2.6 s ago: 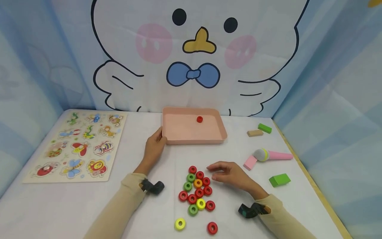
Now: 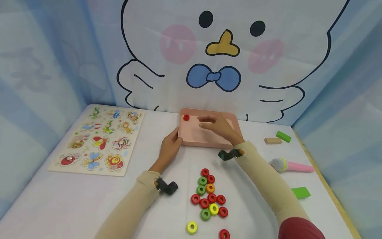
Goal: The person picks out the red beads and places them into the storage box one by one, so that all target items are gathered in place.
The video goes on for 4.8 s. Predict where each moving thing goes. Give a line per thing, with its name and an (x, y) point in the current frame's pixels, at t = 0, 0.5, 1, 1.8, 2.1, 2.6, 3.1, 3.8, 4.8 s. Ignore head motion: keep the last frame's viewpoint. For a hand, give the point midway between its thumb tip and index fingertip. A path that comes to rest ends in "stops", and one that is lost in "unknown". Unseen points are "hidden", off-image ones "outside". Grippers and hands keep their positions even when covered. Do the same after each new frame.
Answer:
red bead: (211, 179) (211, 179) (211, 179) (206, 120) (202, 115) (199, 118) stops
red bead: (205, 173) (205, 173) (205, 173) (205, 173) (205, 173) (205, 173) (205, 173) (205, 173) (220, 145)
right hand: (200, 123) (215, 170) (213, 178) (207, 119) (202, 114) (199, 118) (203, 114) (207, 166) (221, 144)

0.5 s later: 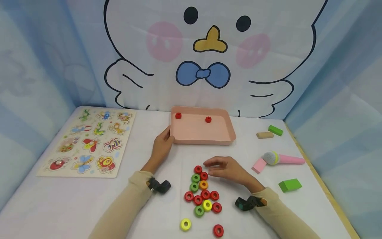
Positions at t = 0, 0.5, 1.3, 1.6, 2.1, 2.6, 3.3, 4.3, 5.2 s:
red bead: (204, 176) (204, 176) (198, 117) (194, 112) (191, 116) stops
red bead: (198, 170) (198, 170) (198, 170) (198, 170) (198, 170) (198, 170) (198, 170) (212, 142) (217, 119)
right hand: (207, 167) (206, 175) (199, 117) (194, 112) (191, 116) (194, 112) (200, 164) (213, 141) (216, 119)

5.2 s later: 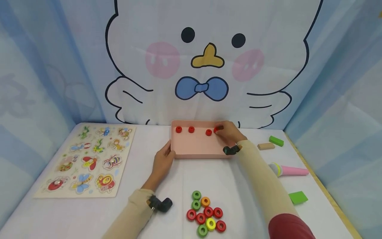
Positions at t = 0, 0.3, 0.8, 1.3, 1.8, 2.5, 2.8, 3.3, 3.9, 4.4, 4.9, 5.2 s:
red bead: (218, 212) (218, 212) (218, 212) (218, 212) (218, 203) (183, 129) (178, 137) stops
red bead: (221, 226) (221, 226) (221, 226) (221, 226) (221, 226) (221, 226) (221, 226) (221, 226) (221, 226) (221, 226) (222, 221) (219, 180)
right hand: (216, 130) (215, 130) (222, 144) (217, 209) (219, 201) (185, 129) (179, 136) (178, 135) (196, 148) (221, 212) (221, 219) (220, 179)

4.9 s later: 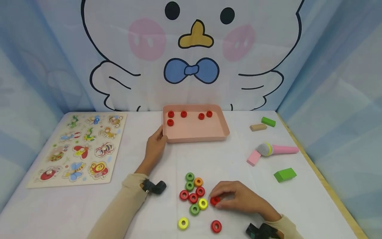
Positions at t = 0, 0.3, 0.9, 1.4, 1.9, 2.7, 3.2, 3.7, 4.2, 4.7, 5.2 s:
red bead: (215, 200) (212, 163) (191, 113) (189, 119) stops
red bead: (200, 192) (200, 192) (200, 192) (200, 192) (200, 192) (200, 192) (200, 193) (199, 154) (181, 116) (181, 122) (180, 123)
right hand: (214, 199) (212, 162) (191, 112) (189, 120) (191, 114) (207, 184) (200, 193) (199, 153) (181, 115) (180, 122) (179, 121)

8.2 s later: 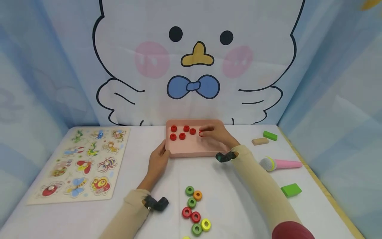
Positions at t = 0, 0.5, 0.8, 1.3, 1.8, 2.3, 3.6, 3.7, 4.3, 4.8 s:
red bead: (196, 217) (196, 217) (196, 217) (196, 217) (196, 217) (196, 217) (192, 219) (192, 217) (214, 140) (212, 132)
right hand: (201, 132) (196, 132) (196, 134) (196, 135) (198, 138) (202, 200) (190, 217) (191, 215) (213, 139) (211, 131)

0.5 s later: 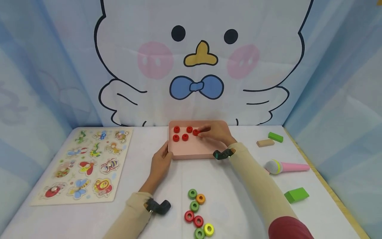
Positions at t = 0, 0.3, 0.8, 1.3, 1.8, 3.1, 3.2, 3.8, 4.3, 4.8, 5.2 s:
red bead: (198, 221) (198, 221) (198, 221) (198, 221) (198, 221) (195, 224) (195, 221) (217, 142) (216, 133) (214, 136) (213, 136)
right hand: (199, 133) (199, 135) (199, 136) (201, 140) (205, 203) (193, 222) (194, 219) (217, 141) (214, 132) (213, 136) (213, 133)

